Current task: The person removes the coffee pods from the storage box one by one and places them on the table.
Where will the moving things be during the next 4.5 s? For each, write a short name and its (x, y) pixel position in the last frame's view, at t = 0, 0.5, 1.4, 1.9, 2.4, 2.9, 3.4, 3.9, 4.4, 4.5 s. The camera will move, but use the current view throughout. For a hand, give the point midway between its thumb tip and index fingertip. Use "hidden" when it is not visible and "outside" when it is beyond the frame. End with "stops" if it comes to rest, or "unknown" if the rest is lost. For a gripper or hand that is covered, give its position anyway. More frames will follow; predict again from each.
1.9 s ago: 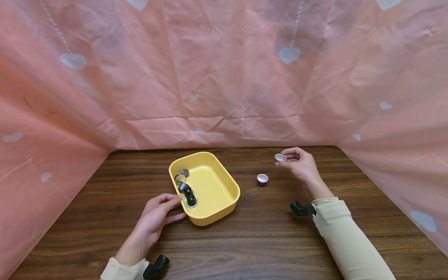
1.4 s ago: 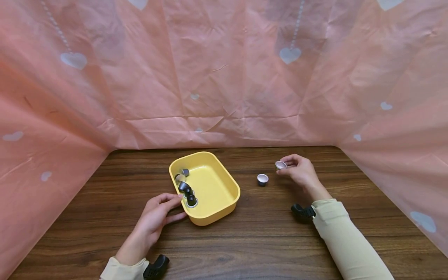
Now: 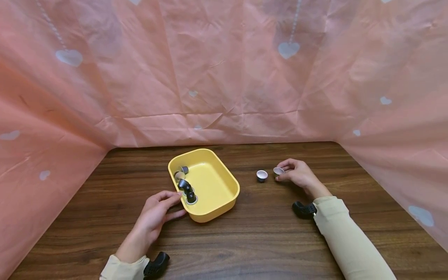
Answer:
right hand: (280, 173) (281, 173) (282, 175) (282, 176) (282, 176) (281, 176) (283, 175) (297, 159) stops

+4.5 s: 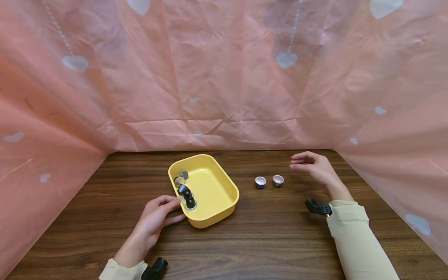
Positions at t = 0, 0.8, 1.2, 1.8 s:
right hand: (294, 163) (261, 158) (236, 154) (213, 156)

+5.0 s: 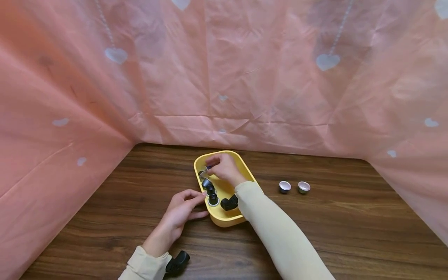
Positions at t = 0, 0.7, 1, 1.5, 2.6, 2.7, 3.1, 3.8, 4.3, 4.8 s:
dark blue coffee pod with silver lid: (209, 170) (210, 170) (210, 171) (210, 171) (208, 158) (207, 155) (209, 151) (214, 144) (224, 142) (234, 148)
right hand: (209, 168) (213, 171) (214, 173) (214, 174) (211, 158) (211, 155) (213, 150) (218, 144) (226, 143) (237, 149)

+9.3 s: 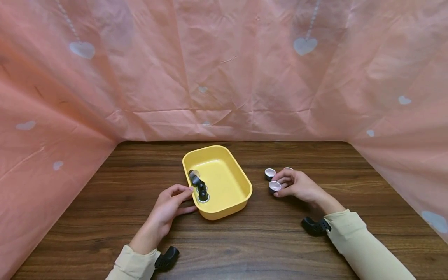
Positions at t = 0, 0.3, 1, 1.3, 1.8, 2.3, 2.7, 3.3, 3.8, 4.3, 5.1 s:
right hand: (277, 188) (277, 189) (279, 188) (282, 186) (284, 179) (287, 169) (287, 170) (288, 166) (288, 165) (285, 165) (282, 167)

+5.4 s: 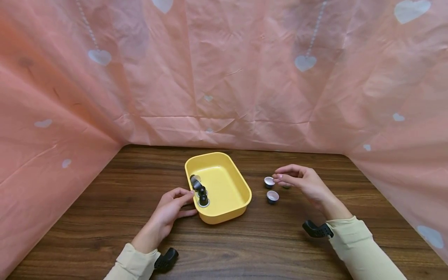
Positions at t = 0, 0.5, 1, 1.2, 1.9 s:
right hand: (280, 175) (279, 176) (278, 171) (275, 166) (244, 158)

